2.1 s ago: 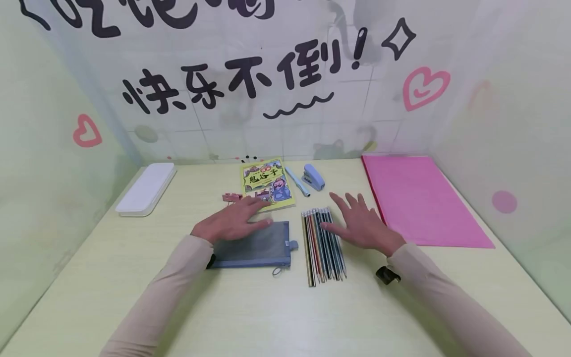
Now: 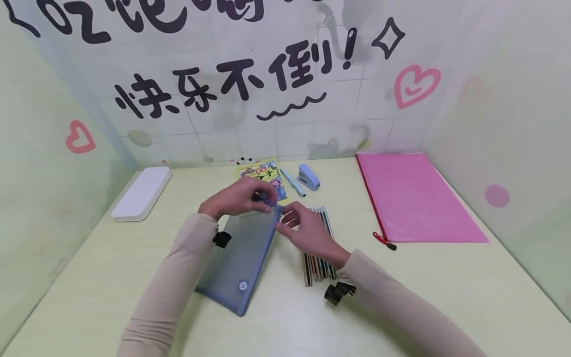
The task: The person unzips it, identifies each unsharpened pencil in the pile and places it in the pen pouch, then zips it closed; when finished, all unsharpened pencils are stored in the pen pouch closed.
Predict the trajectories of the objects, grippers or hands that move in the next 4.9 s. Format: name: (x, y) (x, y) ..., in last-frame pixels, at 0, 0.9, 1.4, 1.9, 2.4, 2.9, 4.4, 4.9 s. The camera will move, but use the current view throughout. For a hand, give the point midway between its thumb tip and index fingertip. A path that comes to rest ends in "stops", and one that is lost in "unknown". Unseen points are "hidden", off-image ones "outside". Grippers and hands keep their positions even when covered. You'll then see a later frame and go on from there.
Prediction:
blue mesh pen pouch: (239, 253) (244, 258) (251, 250) (251, 246) (247, 239) (258, 246) stops
left hand: (274, 210) (283, 211) (274, 195) (260, 186) (254, 177) (273, 184) (267, 214) (269, 219)
right hand: (279, 222) (283, 232) (280, 253) (284, 288) (274, 281) (274, 229) (301, 236) (299, 244)

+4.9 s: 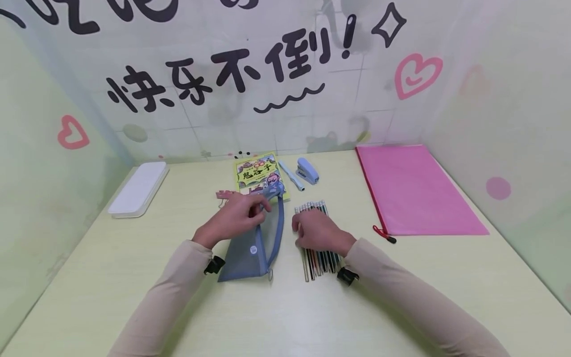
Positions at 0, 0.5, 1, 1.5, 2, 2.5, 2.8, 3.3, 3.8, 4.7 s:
blue mesh pen pouch: (255, 240) (256, 239) (254, 237) (256, 237) (258, 236) (263, 234) (265, 236) (263, 229) (259, 230) (258, 231)
tan unsharpened pencil: (302, 253) (299, 253) (294, 241) (290, 229) (283, 214) (278, 211) hidden hidden hidden hidden
black unsharpened pencil: (309, 255) (309, 255) (309, 255) (309, 255) (309, 255) (309, 255) (309, 255) (309, 255) (306, 252) (296, 247)
left hand: (267, 215) (265, 211) (264, 207) (266, 205) (270, 206) (273, 200) (277, 202) (264, 198) stops
right hand: (297, 240) (296, 239) (291, 232) (287, 217) (284, 204) (276, 212) (273, 213) (296, 225) (303, 238) (292, 241)

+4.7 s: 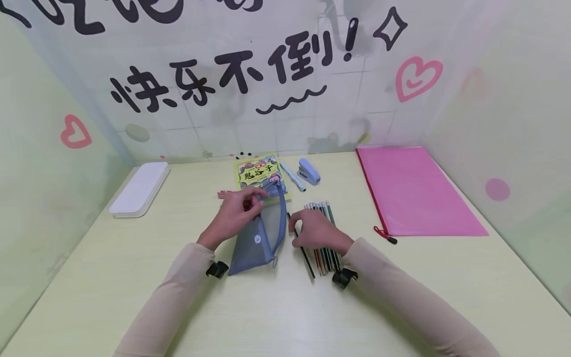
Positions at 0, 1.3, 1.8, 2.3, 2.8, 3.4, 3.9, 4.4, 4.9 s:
black unsharpened pencil: (301, 245) (280, 211) hidden hidden hidden hidden hidden hidden hidden
tan unsharpened pencil: hidden hidden hidden (318, 247) (318, 248) (317, 250) (312, 235) (303, 222) (293, 211)
red sharpened pencil: (318, 257) (318, 257) (318, 257) (318, 257) (315, 242) (306, 245) stops
right hand: (294, 240) (277, 216) (285, 222) (312, 236) (316, 238) (313, 239) (309, 228) (302, 213) (296, 204)

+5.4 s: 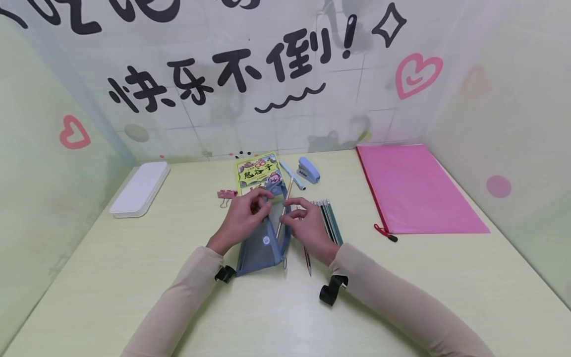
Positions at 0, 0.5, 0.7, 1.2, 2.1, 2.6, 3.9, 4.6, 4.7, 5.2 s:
tan unsharpened pencil: (285, 208) (278, 222) (277, 225) hidden hidden hidden hidden hidden hidden hidden
dark striped unsharpened pencil: hidden hidden hidden hidden (326, 241) (327, 243) (318, 223) (292, 207) (290, 209) (281, 215)
right hand: (283, 212) (277, 221) (275, 223) (275, 220) (324, 230) (322, 232) (314, 214) (295, 198) (292, 200) (282, 213)

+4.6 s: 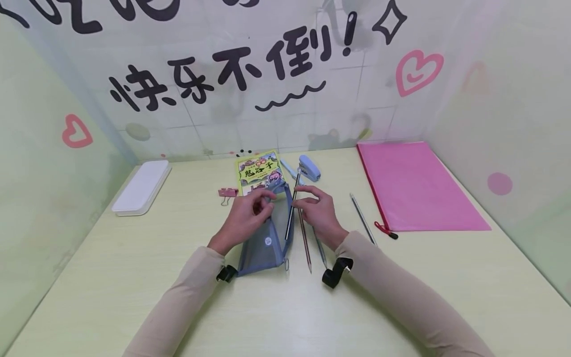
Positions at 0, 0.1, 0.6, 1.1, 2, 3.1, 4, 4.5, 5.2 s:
dark striped unsharpened pencil: (293, 205) (290, 207) (282, 213) hidden hidden hidden hidden hidden hidden
dark striped unsharpened pencil: hidden hidden (333, 221) (333, 221) (338, 234) (325, 223) (298, 211) (287, 211) hidden
right hand: (295, 196) (292, 198) (283, 211) (279, 214) (337, 230) (324, 219) (298, 202) (286, 208) (285, 239)

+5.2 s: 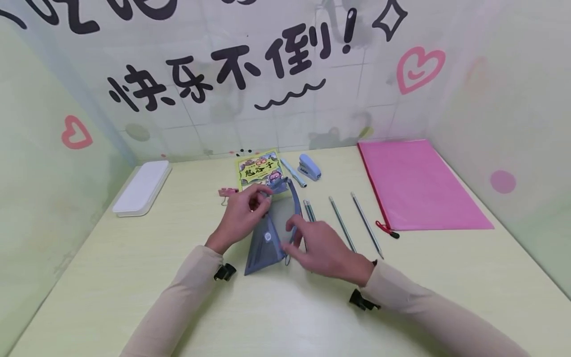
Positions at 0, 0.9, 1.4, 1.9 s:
blue mesh pen pouch: (272, 228) (272, 215) (268, 217) (260, 234)
left hand: (271, 198) (271, 250) (265, 265) (228, 275)
right hand: (284, 240) (280, 251) (277, 244) (309, 196)

